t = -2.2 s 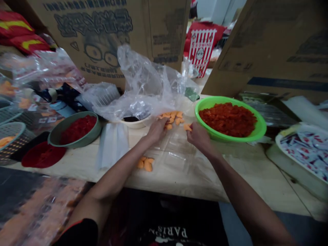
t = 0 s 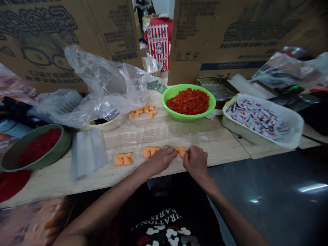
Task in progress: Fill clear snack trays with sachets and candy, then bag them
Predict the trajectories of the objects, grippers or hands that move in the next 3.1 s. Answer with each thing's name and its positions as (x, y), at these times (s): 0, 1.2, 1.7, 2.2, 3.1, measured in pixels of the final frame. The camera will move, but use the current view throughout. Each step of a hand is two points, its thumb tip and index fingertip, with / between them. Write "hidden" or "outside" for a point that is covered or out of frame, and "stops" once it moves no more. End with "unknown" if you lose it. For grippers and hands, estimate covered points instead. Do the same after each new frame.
bunch of orange candies: hidden hidden hidden (150, 111) (212, 151)
left hand: (171, 156)/(176, 158) (177, 158)/(179, 156) (163, 139)/(167, 137) unknown
right hand: (188, 153)/(186, 153) (188, 151)/(185, 151) (176, 142)/(176, 140) (152, 117)/(150, 112) (228, 154)/(221, 151)

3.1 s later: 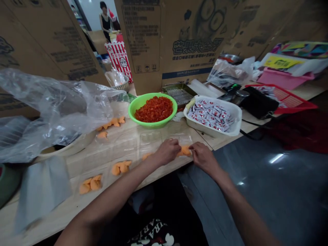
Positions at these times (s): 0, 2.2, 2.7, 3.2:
bunch of orange candies: (111, 124) (111, 131) (115, 118) (155, 111)
left hand: (179, 151)/(179, 153) (112, 135)/(109, 130) (118, 119)/(112, 114) (150, 116)/(145, 103)
right hand: (193, 152)/(188, 151) (106, 135)/(103, 133) unknown

